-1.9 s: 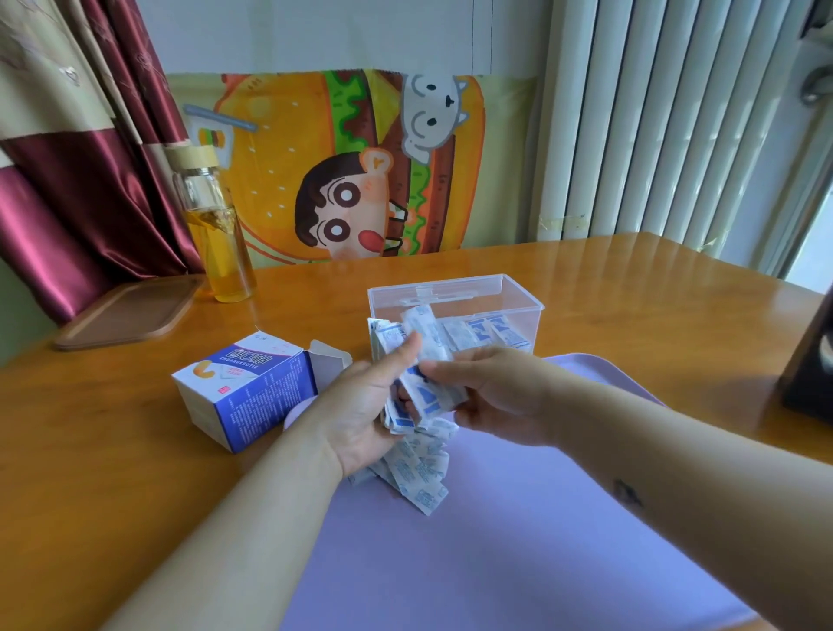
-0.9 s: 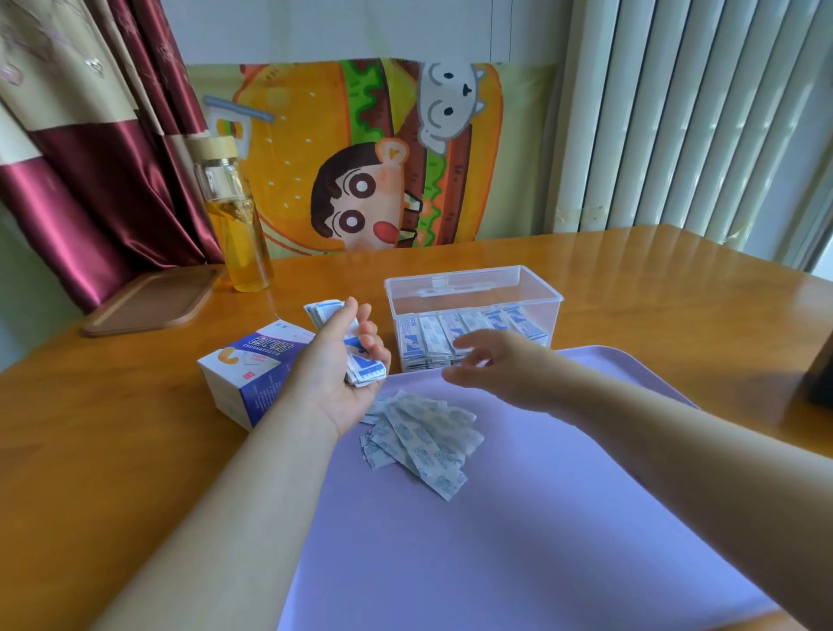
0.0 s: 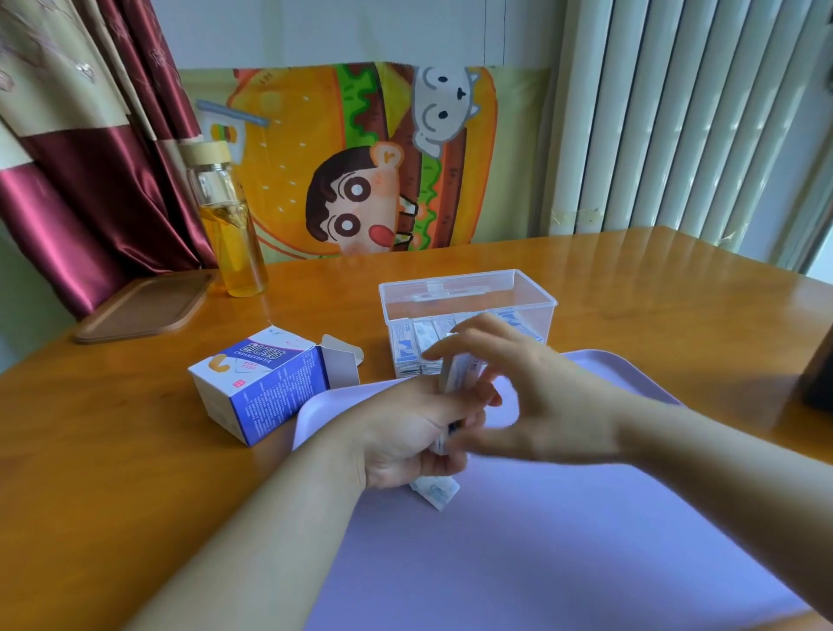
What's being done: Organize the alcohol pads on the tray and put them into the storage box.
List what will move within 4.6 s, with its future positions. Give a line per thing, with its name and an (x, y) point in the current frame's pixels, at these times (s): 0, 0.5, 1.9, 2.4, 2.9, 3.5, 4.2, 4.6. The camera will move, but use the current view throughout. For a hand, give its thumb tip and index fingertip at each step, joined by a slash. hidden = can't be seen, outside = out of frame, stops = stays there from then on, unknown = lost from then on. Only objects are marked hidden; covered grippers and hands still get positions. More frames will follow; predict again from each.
stack of blue and white alcohol pads: (454, 390) (454, 267) (486, 309) (497, 312) (501, 322) hidden hidden hidden
bunch of pale alcohol pads: (436, 489) (436, 489) (436, 489) (436, 489) (436, 489) (436, 489) (437, 467) (446, 471)
left hand: (500, 388)/(498, 403) (456, 283)/(476, 287) (490, 322)/(487, 332) (480, 311)/(496, 325) (482, 306)/(510, 316) (401, 434)/(410, 402) (439, 487)/(425, 416) (437, 485)/(418, 452)
right hand: (440, 438)/(416, 357) (468, 247)/(474, 236) (495, 314)/(487, 314) unknown

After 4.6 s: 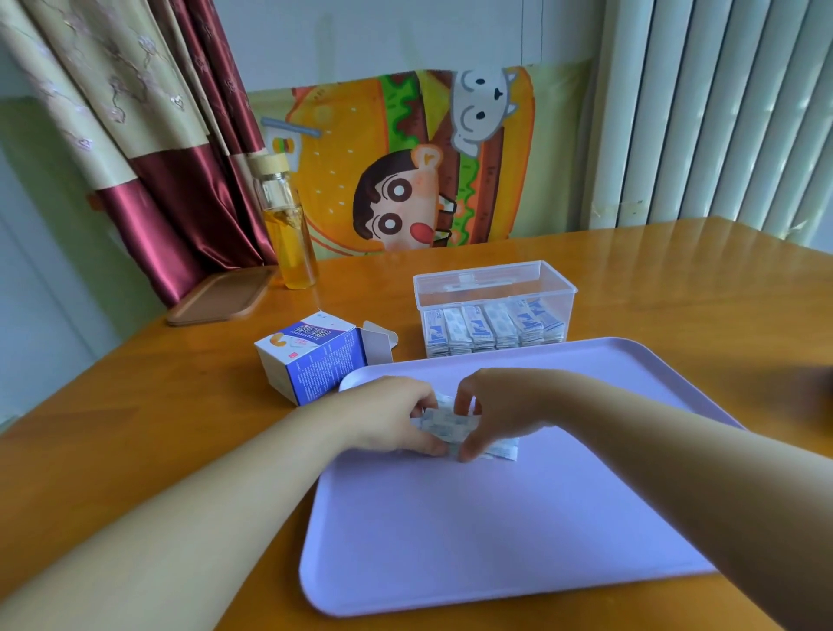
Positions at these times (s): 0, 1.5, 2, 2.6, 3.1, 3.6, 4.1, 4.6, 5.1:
bunch of pale alcohol pads: (456, 427) (609, 411) (588, 314) (503, 266) (498, 304) (501, 317) stops
small bunch of pale alcohol pads: hidden (427, 409) (427, 409) (427, 409) (427, 409) (427, 409) (440, 432) (433, 431) (443, 426)
left hand: (453, 445)/(438, 418) (579, 401)/(602, 365) (564, 325)/(570, 331) (496, 259)/(500, 265) (492, 317)/(493, 322) (489, 281)/(491, 290) (452, 402)/(461, 383) (433, 421)/(426, 408) (406, 386)/(400, 388)
right hand: (453, 453)/(453, 412) (620, 420)/(623, 412) (596, 313)/(603, 315) (504, 258)/(497, 254) (492, 300)/(486, 292) (503, 255)/(499, 261) (447, 412)/(448, 396) (444, 441)/(452, 410) (456, 435)/(453, 411)

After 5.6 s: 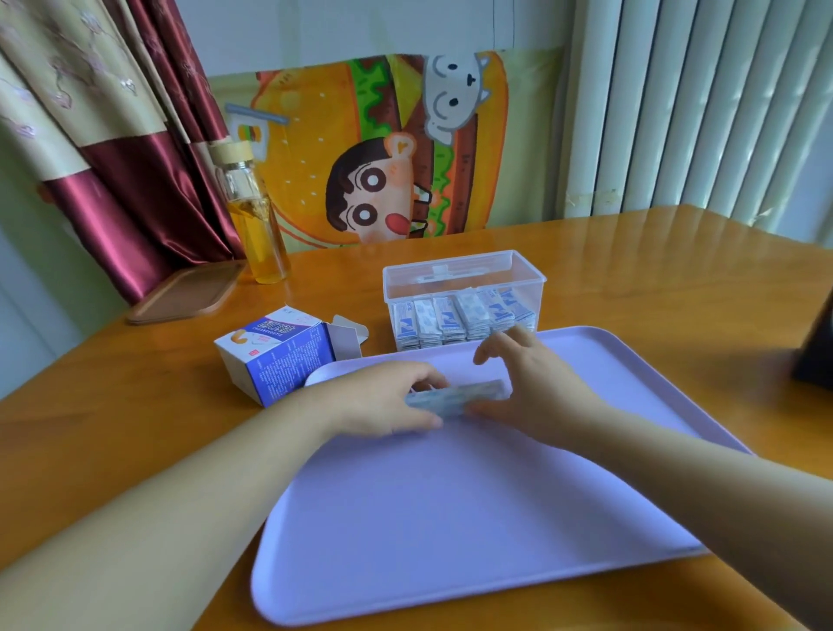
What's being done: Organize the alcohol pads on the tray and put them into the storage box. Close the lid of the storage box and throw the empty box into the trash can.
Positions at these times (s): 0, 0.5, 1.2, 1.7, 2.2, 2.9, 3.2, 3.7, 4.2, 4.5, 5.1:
clear plastic storage box lid: (452, 273) (452, 273) (452, 273) (452, 273) (452, 273) (452, 273) (452, 273) (440, 241) (442, 213) (450, 213) (454, 247)
small bunch of pale alcohol pads: (456, 397) (456, 399) (451, 309) (436, 235) (424, 281) (424, 312) (424, 312) (424, 312) (424, 312) (424, 312) hidden
left hand: (445, 416)/(451, 392) (430, 404)/(451, 369) (445, 322)/(444, 318) (421, 231)/(422, 200) (415, 282)/(419, 304) (378, 238)/(386, 214) (382, 260)/(371, 274) (403, 261)/(397, 258) (400, 161)/(400, 176) (408, 167)/(415, 186) (434, 277)/(446, 262)
right hand: (459, 404)/(471, 358) (476, 399)/(462, 377) (455, 309)/(452, 306) (446, 220)/(436, 198) (427, 295)/(412, 279) (485, 205)/(488, 215) (506, 228)/(518, 260) (476, 247)/(497, 254) (485, 194)/(484, 184) (495, 198)/(486, 181) (466, 294)/(448, 258)

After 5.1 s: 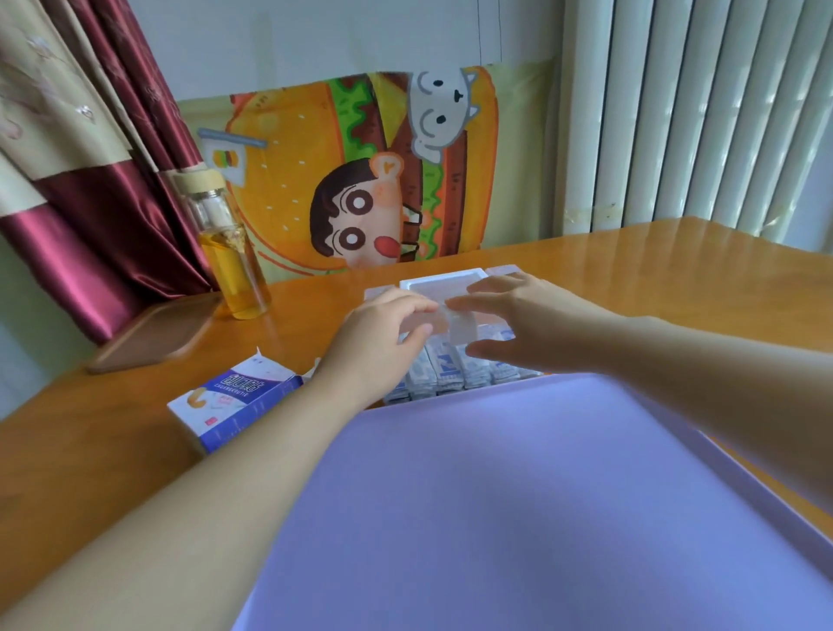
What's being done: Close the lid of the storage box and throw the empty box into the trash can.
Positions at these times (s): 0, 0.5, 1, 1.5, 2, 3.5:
blue and white cardboard box: (237, 402) (237, 402) (237, 402) (247, 426) (149, 424) outside
left hand: (424, 320)/(438, 302) (422, 323)/(436, 309) (421, 318)/(428, 293) (303, 405)/(258, 342) (260, 397)/(156, 278) outside
right hand: (462, 342)/(439, 298) (460, 337)/(444, 304) (456, 334)/(447, 301) (449, 334)/(446, 298) (286, 393)/(323, 318) outside

